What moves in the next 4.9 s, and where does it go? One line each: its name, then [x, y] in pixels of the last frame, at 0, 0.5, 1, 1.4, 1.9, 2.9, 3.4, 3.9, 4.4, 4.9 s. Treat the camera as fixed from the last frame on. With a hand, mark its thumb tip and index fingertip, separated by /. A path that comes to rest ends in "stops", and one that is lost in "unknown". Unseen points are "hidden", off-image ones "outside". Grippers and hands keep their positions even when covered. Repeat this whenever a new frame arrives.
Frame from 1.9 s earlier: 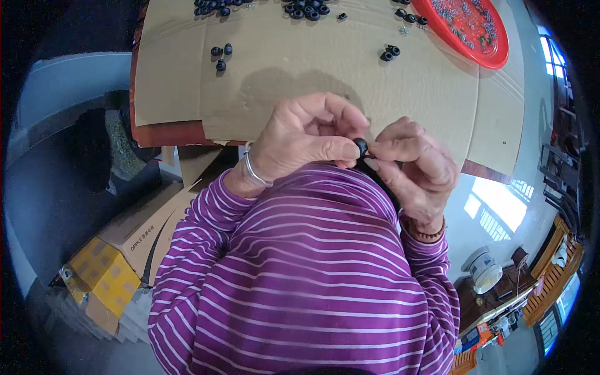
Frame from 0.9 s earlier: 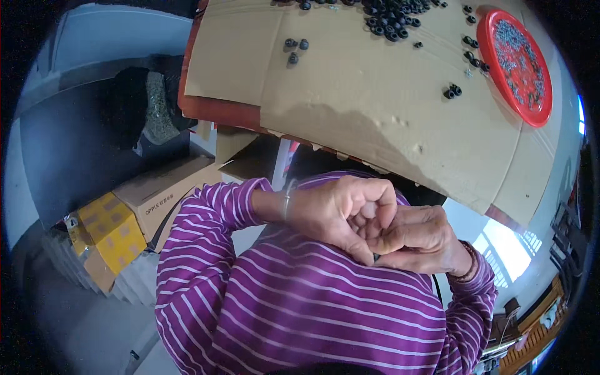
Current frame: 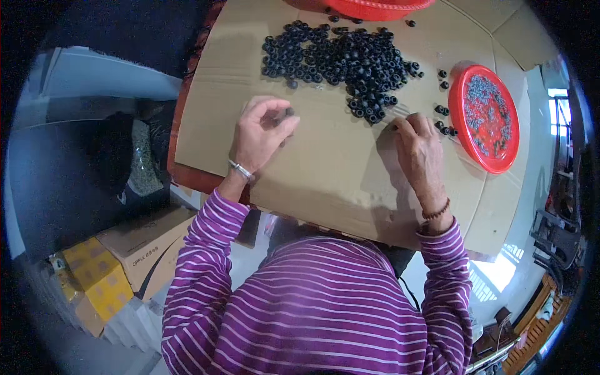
black cord lock shell: [288, 112] [290, 124] [293, 136] [293, 136] [293, 136] hidden hidden hidden hidden hidden
small black plunger: [394, 128] [389, 126] [399, 143] [406, 197] [393, 206] [370, 227] [434, 192] [431, 184] [428, 177] [428, 177]
black cord lock shell: hidden hidden hidden hidden hidden [413, 158] [413, 158] [395, 157] [375, 156] [358, 156]
bunch of black cord locks: [282, 137] [282, 137] [282, 137] [282, 137] [276, 146] [237, 140] stops
small metal spring: hidden hidden hidden hidden hidden hidden [445, 144] [445, 144] [445, 139] [469, 154]
left hand: [289, 120]/[288, 111] [320, 95]/[316, 93] [386, 171]/[384, 158] [264, 105]/[257, 94] [273, 136]/[271, 132] [366, 270]/[378, 265] [419, 203]/[424, 188] [452, 177]/[453, 170] [419, 159]/[423, 150] [388, 165]/[391, 157]
right hand: [400, 135]/[396, 124] [403, 137]/[401, 126] [408, 163]/[410, 157] [405, 227]/[410, 226] [386, 235]/[386, 234] [375, 269]/[378, 267] [451, 215]/[454, 210] [459, 189]/[464, 185] [460, 149]/[463, 142] [476, 163]/[485, 163]

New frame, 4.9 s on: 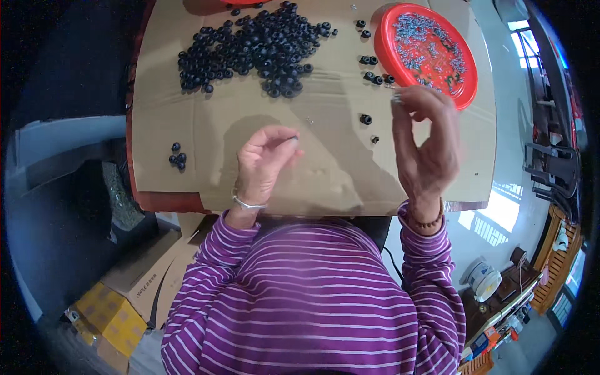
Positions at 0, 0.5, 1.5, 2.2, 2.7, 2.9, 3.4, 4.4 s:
black cord lock shell: [293, 139] [305, 128] hidden hidden hidden hidden hidden [319, 171]
small metal spring: [396, 98] [360, 115] hidden hidden hidden hidden hidden [351, 209]
left hand: [291, 142]/[292, 132] [298, 126]/[297, 116] [285, 125]/[282, 116] [282, 115]/[282, 106] [270, 107]/[269, 99] [276, 99]/[275, 92] [267, 107]/[267, 96] [295, 236]/[308, 216]
right hand: [392, 105]/[398, 100] [367, 118]/[369, 105] [349, 114]/[354, 95] [380, 97]/[387, 87] [410, 16]/[407, 0] outside outside [356, 243]/[357, 234]

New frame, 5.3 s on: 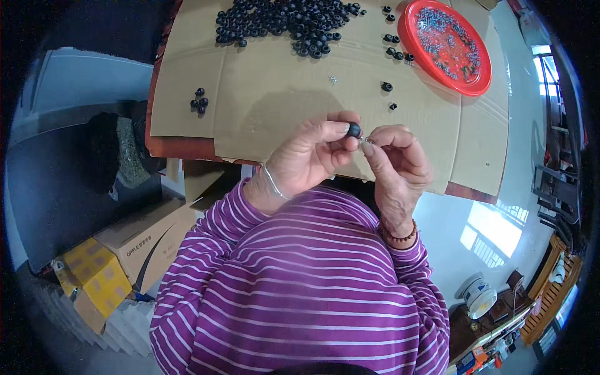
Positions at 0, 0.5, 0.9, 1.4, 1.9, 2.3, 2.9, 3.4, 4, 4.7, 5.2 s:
small black plunger: [393, 107] [393, 107] [393, 107] [393, 107] [392, 105] [392, 127] [387, 159] [387, 165] [379, 169] [370, 168] [362, 169]
black cord lock shell: [352, 129] [351, 126] [354, 133] [342, 178] [337, 124] [341, 129] [358, 151] [361, 152] [365, 157] [363, 160] [358, 160]
left hand: [337, 124]/[351, 119] [331, 121]/[348, 113] [336, 120]/[349, 117] [340, 168]/[345, 164] [334, 101]/[341, 94] [333, 105]/[343, 102] [351, 134]/[363, 133] [349, 137]/[362, 134] [351, 143]/[363, 137] [354, 150]/[361, 142] [352, 149]/[358, 145]
right hand: [365, 150]/[374, 142] [367, 143]/[375, 134] [359, 143]/[369, 137] [343, 170]/[359, 152] [401, 91]/[395, 80] [391, 111]/[392, 99] [387, 157]/[395, 144] [383, 160]/[386, 149] [377, 161]/[384, 154] [367, 162]/[377, 151] [365, 160]/[372, 149]

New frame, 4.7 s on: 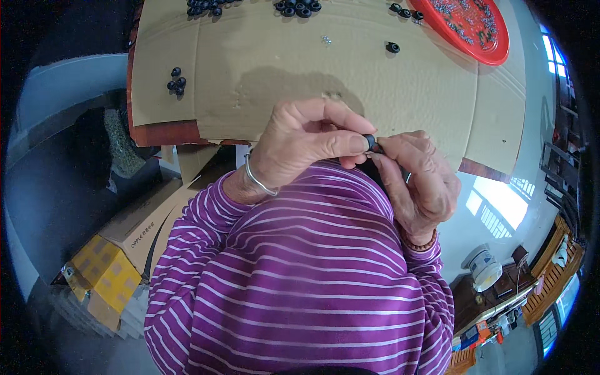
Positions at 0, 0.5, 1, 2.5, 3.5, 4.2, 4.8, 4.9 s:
black cord lock shell: [368, 142] [362, 143] [347, 209] [195, 61] stops
black cord lock shell: [392, 47] [392, 47] [392, 47] [392, 47] [395, 45] [381, 65] [351, 142] [350, 144]
black cord lock shell: hidden hidden hidden hidden [323, 31] [315, 30] [310, 30] [310, 30]
left hand: [357, 140]/[366, 128] [353, 138]/[361, 131] [331, 221]/[353, 149] outside [320, 11]/[329, 4] [358, 24]/[360, 19] [341, 135]/[350, 120] [341, 140]/[345, 124]
right hand: [374, 154]/[389, 143] [372, 150]/[382, 138] [352, 225]/[344, 194] [360, 45]/[356, 30] [417, 39]/[421, 25] [398, 56]/[405, 40] [361, 149]/[364, 130] [363, 147]/[368, 135]

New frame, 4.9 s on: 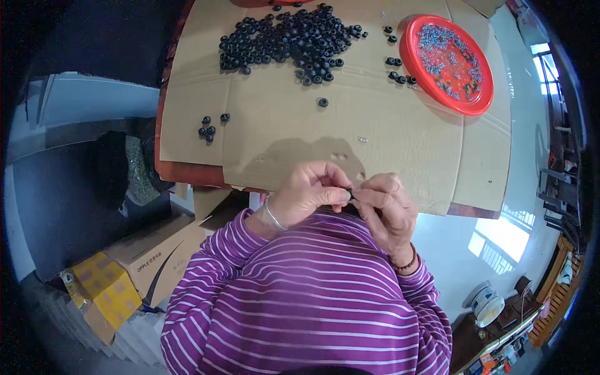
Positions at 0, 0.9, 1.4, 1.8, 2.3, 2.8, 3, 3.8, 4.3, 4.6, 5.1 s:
black cord lock shell: [350, 195] [328, 144] [330, 161] [339, 177] [336, 190] [329, 145] [333, 149] [356, 178] [357, 178] [352, 182] [335, 277]
small metal spring: [363, 140] [362, 133] [344, 169] [346, 182] hidden hidden hidden hidden hidden hidden hidden
small black plunger: hidden [387, 117] [387, 117] [387, 117] [387, 117] [380, 128] [377, 132] [370, 188] [362, 186] [355, 189] hidden
left hand: [343, 195]/[345, 184] [320, 141]/[328, 130] [321, 161]/[330, 150] [331, 181]/[341, 174] [334, 186]/[344, 181] [323, 135]/[334, 127] [323, 139]/[334, 131] [342, 182]/[354, 173] [342, 182]/[352, 172] [338, 188]/[345, 172] [305, 282]/[321, 248]
right hand: [358, 200]/[360, 193] [373, 140]/[372, 127] [349, 178]/[354, 173] [347, 192]/[351, 188] [342, 199]/[356, 185] [388, 116]/[385, 106] [380, 134]/[378, 129] [366, 199]/[373, 189] [364, 191]/[368, 185] [356, 197]/[358, 184] [318, 283]/[311, 270]

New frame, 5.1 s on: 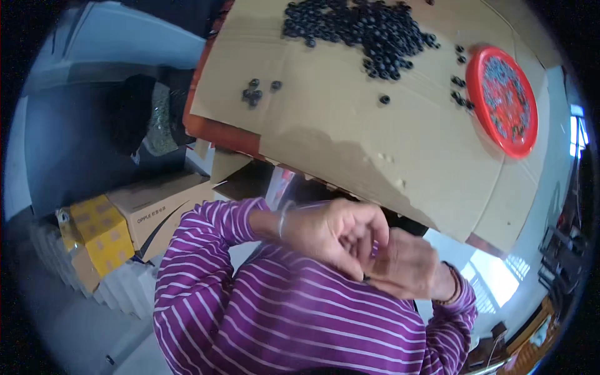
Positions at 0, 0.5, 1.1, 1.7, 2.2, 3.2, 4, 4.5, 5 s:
black cord lock shell: [366, 277] hidden hidden [272, 71] stops
black cord lock shell: [384, 99] [384, 99] [411, 102] [468, 82] [468, 82] hidden hidden hidden hidden
black cord lock shell: hidden hidden hidden hidden hidden [418, 144] [425, 159] [420, 163] [413, 179]
small metal spring: hidden hidden hidden hidden hidden [449, 159] [436, 165] [426, 167] hidden
left hand: [355, 279]/[380, 247] [309, 109]/[309, 101] [325, 71]/[329, 51] [426, 99]/[435, 82] [419, 99]/[423, 90] [408, 145]/[422, 130] [416, 159]/[428, 143] [415, 164]/[423, 155] [410, 178]/[416, 174]
right hand: [366, 282]/[366, 268] [372, 159]/[376, 130] [425, 112]/[428, 98] [460, 121]/[468, 105] [456, 96]/[459, 85] [456, 165]/[455, 153] [437, 171]/[453, 158] [429, 170]/[440, 161] [414, 187]/[417, 163]

